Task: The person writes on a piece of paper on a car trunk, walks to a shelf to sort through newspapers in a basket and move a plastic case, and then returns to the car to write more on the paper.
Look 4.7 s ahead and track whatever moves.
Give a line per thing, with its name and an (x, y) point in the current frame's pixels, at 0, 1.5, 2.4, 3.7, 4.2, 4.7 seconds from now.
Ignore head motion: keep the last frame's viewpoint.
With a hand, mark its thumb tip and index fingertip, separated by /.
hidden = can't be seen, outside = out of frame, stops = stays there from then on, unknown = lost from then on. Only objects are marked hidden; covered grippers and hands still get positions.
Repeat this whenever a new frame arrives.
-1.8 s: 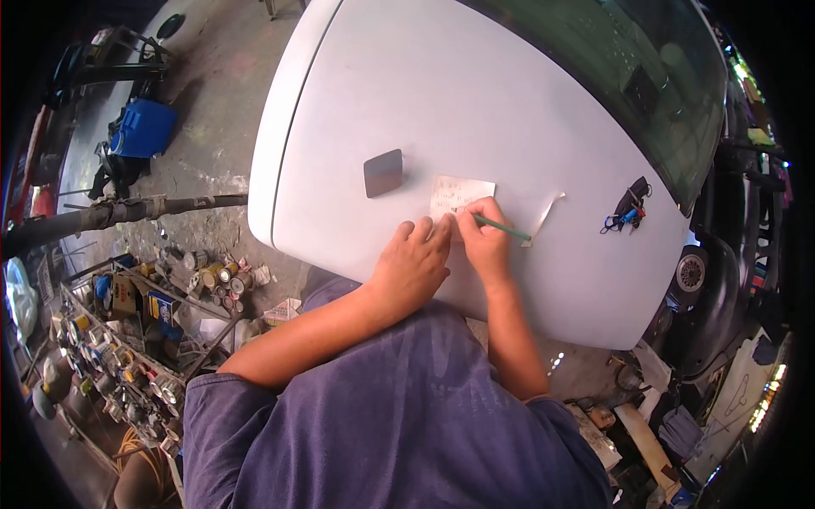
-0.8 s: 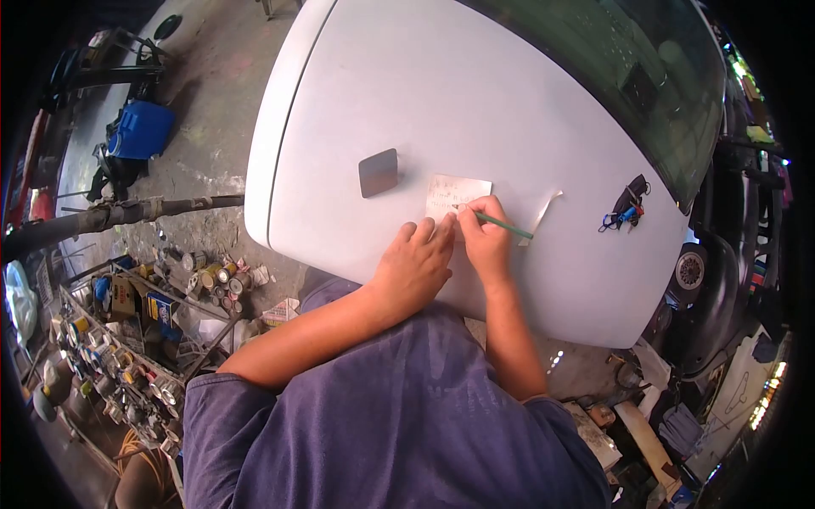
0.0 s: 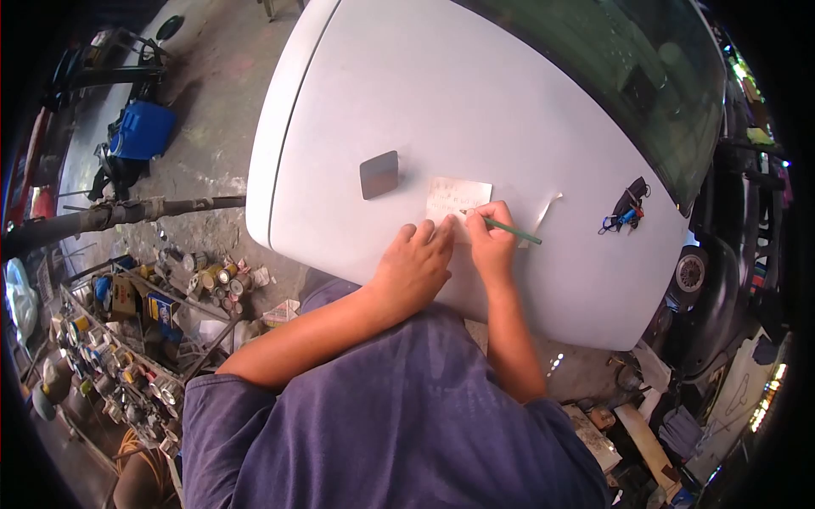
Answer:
green pencil: (504, 228) (567, 277) (443, 255) (205, 431) (190, 417) (191, 413)
left hand: (443, 273)/(449, 232) (439, 295)/(453, 261) (422, 283)/(426, 258) (290, 426)/(292, 425) (311, 410)/(316, 407) (320, 397)/(326, 392)
right hand: (470, 211)/(475, 218) (564, 237)/(565, 219) (455, 276)/(460, 261) (217, 442)/(213, 434) (200, 422)/(195, 419) (196, 419)/(192, 416)

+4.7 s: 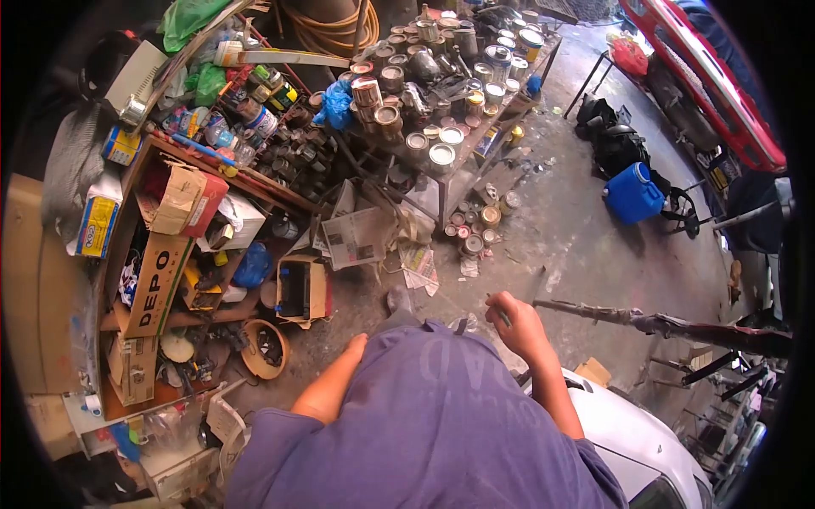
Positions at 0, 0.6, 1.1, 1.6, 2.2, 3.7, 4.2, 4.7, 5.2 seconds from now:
green pencil: (500, 313) (467, 299) hidden hidden hidden hidden hidden hidden hidden
left hand: (371, 338)/(370, 340) (334, 334)/(335, 338) (300, 296)/(299, 298) (343, 299)/(338, 287) (345, 301)/(342, 293) (342, 278)/(335, 271) (340, 240)/(337, 239) (384, 231)/(378, 228) (296, 280)/(293, 279)
right hand: (490, 313)/(492, 304) (445, 303)/(461, 295) (370, 274)/(393, 269) (384, 213)/(399, 200) (336, 231)/(342, 223) (385, 244)/(394, 242) (386, 238)/(393, 231) (375, 227)/(379, 224) (386, 230)/(390, 223)

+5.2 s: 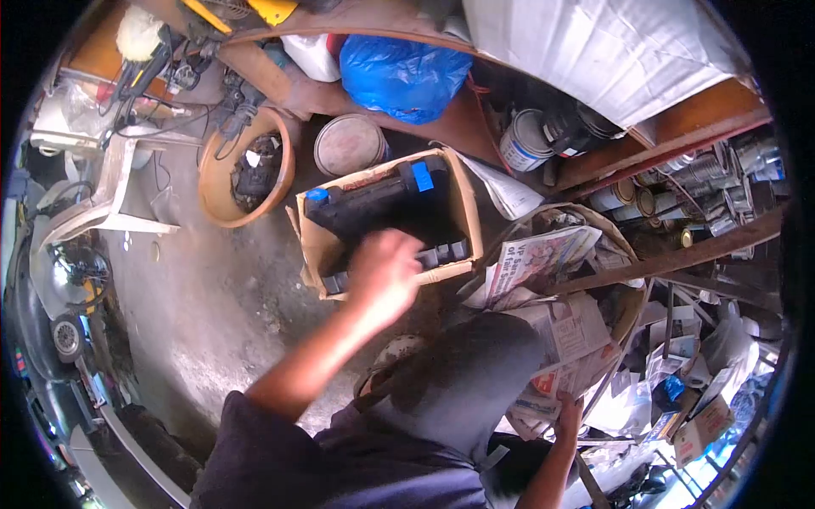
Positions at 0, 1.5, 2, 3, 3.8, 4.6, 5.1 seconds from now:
stack of newspapers: (564, 350) (571, 347) (568, 356) (567, 351) (554, 352) (604, 381) (615, 491)
black plastic case with blue latches: (379, 219) (392, 255) (199, 229) (403, 264) (423, 285) stops
open cardboard box: (386, 223) (386, 223) (386, 223) (386, 223) (396, 259) (435, 286) (435, 286)
left hand: (417, 263)/(416, 247) (400, 270)/(383, 255) (147, 241)/(152, 195) (389, 228)/(377, 224) (392, 223)/(381, 208) (596, 386)/(587, 350) (511, 505)/(501, 390)
right hand: (563, 394)/(570, 382) (562, 391)/(569, 377) (561, 391)/(566, 378) (559, 391)/(569, 373) (560, 388)/(572, 376) (569, 449)/(584, 432) outside

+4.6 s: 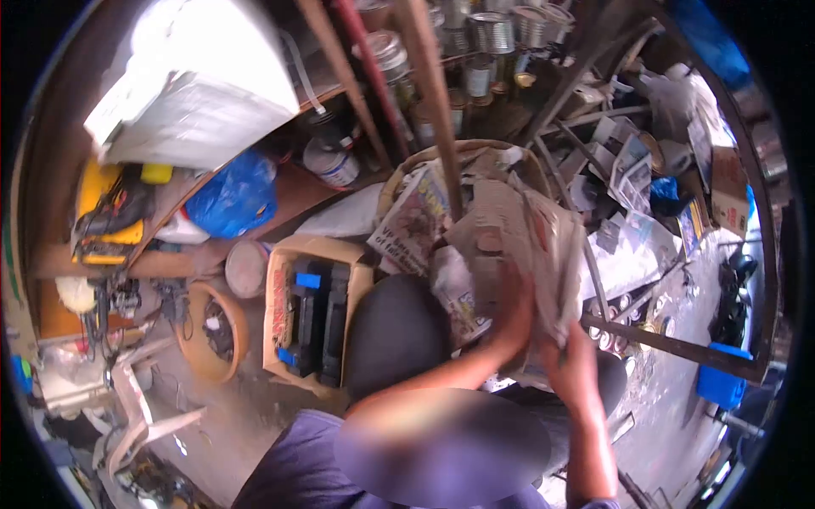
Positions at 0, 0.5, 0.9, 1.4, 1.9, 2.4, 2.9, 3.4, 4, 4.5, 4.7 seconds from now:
green pencil: hidden (455, 479) (427, 383) (404, 304) (451, 312) (469, 319) (527, 283) (527, 263) (565, 281) (572, 285) (528, 311)
stack of newspapers: (516, 261) (230, 355) (291, 330) (300, 319) (302, 312) (319, 297) stops
long wooden stick with blue handle: (433, 102) (433, 102) (433, 102) (433, 102) (433, 102) (433, 102) (414, 92) (527, 95) (650, 114) outside (576, 136)
left hand: (526, 270)/(501, 250) (303, 420)/(240, 340) (302, 327)/(273, 320) (300, 317)/(260, 314) (289, 314)/(255, 307) (425, 228)/(411, 204) (465, 163)/(457, 172) (523, 168)/(520, 172) (616, 173)/(607, 158) (574, 150)/(555, 136) (528, 176)/(521, 171)
right hand: (551, 343)/(553, 316) (400, 467)/(364, 428) (338, 316)/(346, 288) (380, 295)/(383, 257) (440, 329)/(434, 306) (456, 343)/(457, 318) (505, 305)/(519, 276) (508, 284)/(521, 253) (541, 305)/(571, 263) (532, 295)/(564, 264) (502, 336)/(519, 308)

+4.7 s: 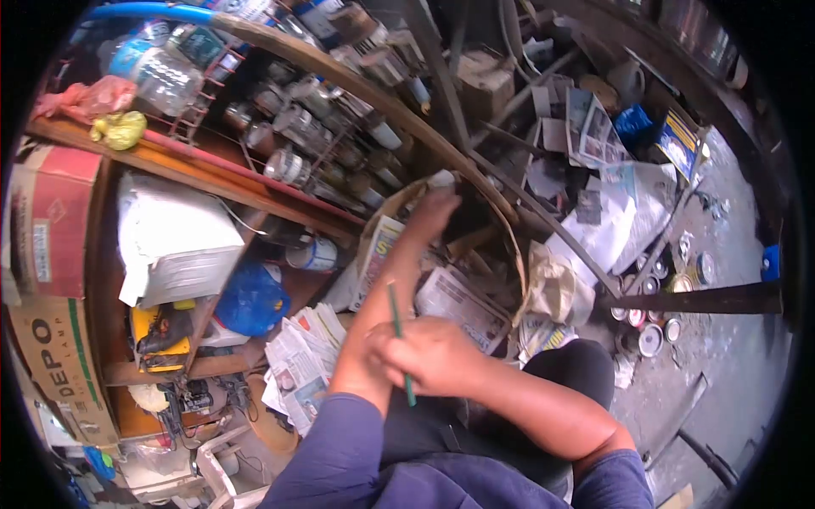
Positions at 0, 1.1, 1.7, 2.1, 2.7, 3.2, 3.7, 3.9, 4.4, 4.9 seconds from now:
green pencil: (401, 344) (394, 350) (472, 290) hidden hidden hidden hidden (439, 307) (429, 310) (420, 325)
folded newspaper with yellow masthead: (379, 258) (473, 271) (421, 253) (457, 267) (464, 263) (462, 262) hidden hidden hidden hidden
folded newspaper sports section: (461, 305) (458, 313) (429, 326) stops
curled tan sandpaper sheet: hidden (432, 277) (401, 251) (420, 277) (427, 277) (425, 277) (421, 265) (418, 262) (458, 268) (484, 303)
left hand: (454, 200)/(453, 196) (466, 294)/(464, 292) (420, 278)/(414, 272) (469, 290)/(462, 287) (475, 308)/(475, 302) (475, 305)/(475, 295) (411, 271)/(407, 270) (413, 268)/(408, 267) (453, 289)/(439, 277) (471, 325)/(463, 300)
right hand: (389, 368)/(375, 346) (382, 371)/(372, 350) (453, 275)/(459, 259) (452, 284)/(456, 266) (473, 279)/(471, 262) (481, 281)/(470, 259) (455, 302)/(452, 290) (445, 321)/(440, 310) (437, 325)/(430, 312) (427, 340)/(425, 326)

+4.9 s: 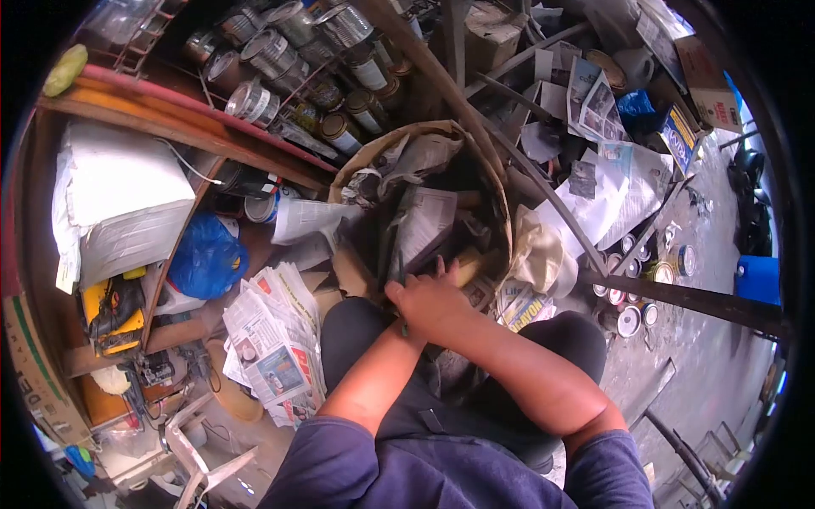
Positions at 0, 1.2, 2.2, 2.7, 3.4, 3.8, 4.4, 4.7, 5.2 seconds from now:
green pencil: (402, 293) (376, 324) (383, 329) (470, 508) hidden hidden hidden hidden hidden
curled tan sandpaper sheet: (466, 267) (461, 271) (390, 224) (390, 224) (390, 224) hidden hidden hidden hidden
left hand: (449, 289)/(440, 262) (466, 309)/(465, 289) (422, 243)/(416, 239) (371, 271)/(362, 259) outside/(361, 491) outside unknown
right hand: (411, 311)/(408, 295) (383, 338)/(381, 326) (363, 350)/(358, 304) (444, 483)/(466, 446) unknown

